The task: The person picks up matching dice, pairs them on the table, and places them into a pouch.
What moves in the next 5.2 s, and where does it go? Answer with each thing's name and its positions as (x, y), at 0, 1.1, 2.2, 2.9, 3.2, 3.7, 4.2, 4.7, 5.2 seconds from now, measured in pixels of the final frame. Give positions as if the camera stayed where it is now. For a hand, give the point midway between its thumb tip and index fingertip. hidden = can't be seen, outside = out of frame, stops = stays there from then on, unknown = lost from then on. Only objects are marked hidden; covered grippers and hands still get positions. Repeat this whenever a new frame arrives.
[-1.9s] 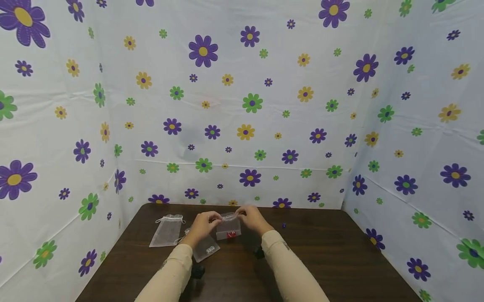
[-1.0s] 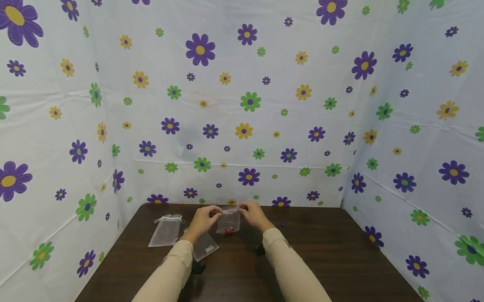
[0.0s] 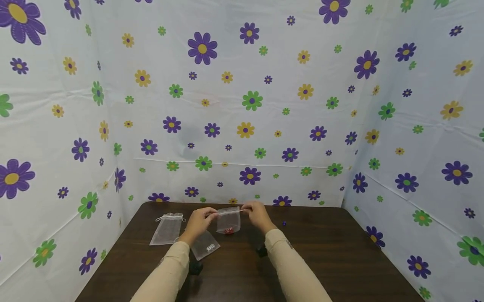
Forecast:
sheer pouch with red dice: (228, 221) (230, 222) (228, 239) stops
left hand: (217, 217) (215, 217) (212, 217) (200, 217) (189, 219) (172, 224) (163, 228) (158, 228) (155, 231)
right hand: (241, 213) (248, 213) (247, 208) (238, 212) (230, 213) (219, 214) (205, 219) (187, 226) (177, 235)

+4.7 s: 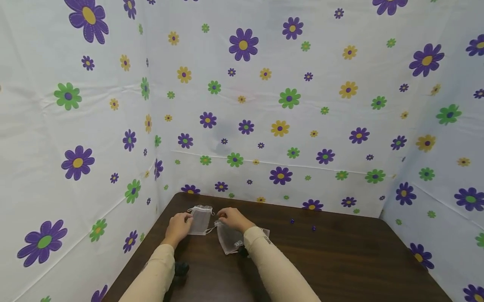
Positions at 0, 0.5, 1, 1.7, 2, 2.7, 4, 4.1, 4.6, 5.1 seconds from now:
left hand: (190, 219) (187, 222) (187, 223) (186, 218) (188, 218) (184, 224) (186, 235) stops
right hand: (217, 220) (207, 228) (205, 231) (209, 215) (208, 219) (208, 223) (208, 236) stops

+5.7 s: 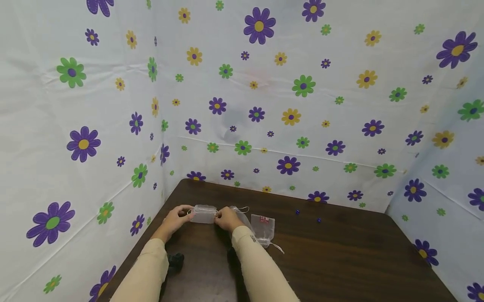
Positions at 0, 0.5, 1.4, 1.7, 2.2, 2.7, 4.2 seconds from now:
right hand: (214, 224) (215, 223) (215, 222) (215, 223) (215, 223) (213, 222) (287, 208)

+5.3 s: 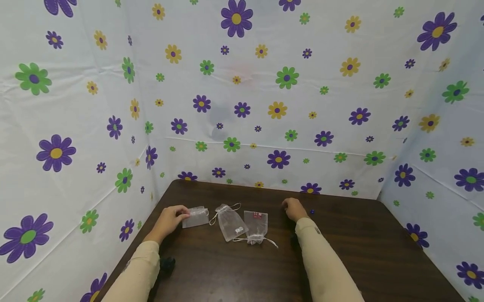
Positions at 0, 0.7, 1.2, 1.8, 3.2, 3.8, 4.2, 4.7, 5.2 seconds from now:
right hand: (285, 210) (294, 207) (302, 215) (303, 212) (308, 215) stops

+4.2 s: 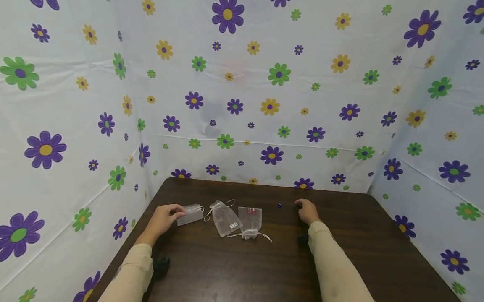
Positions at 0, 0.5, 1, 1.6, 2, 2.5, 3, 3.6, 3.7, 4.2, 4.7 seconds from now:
blue die: hidden hidden hidden (291, 205) (284, 205) stops
right hand: (300, 209) (301, 210) (300, 210) (291, 207) (285, 209) (284, 210) (285, 208) (283, 205) stops

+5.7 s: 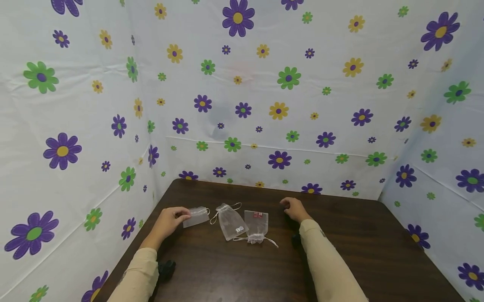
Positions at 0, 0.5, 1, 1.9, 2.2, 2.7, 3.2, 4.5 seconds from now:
blue die: hidden hidden hidden (245, 194) (236, 194) (215, 197) (201, 202) (205, 222)
right hand: (284, 209) (284, 210) (277, 202) (242, 195) (233, 195) (212, 198) (198, 204) (245, 199)

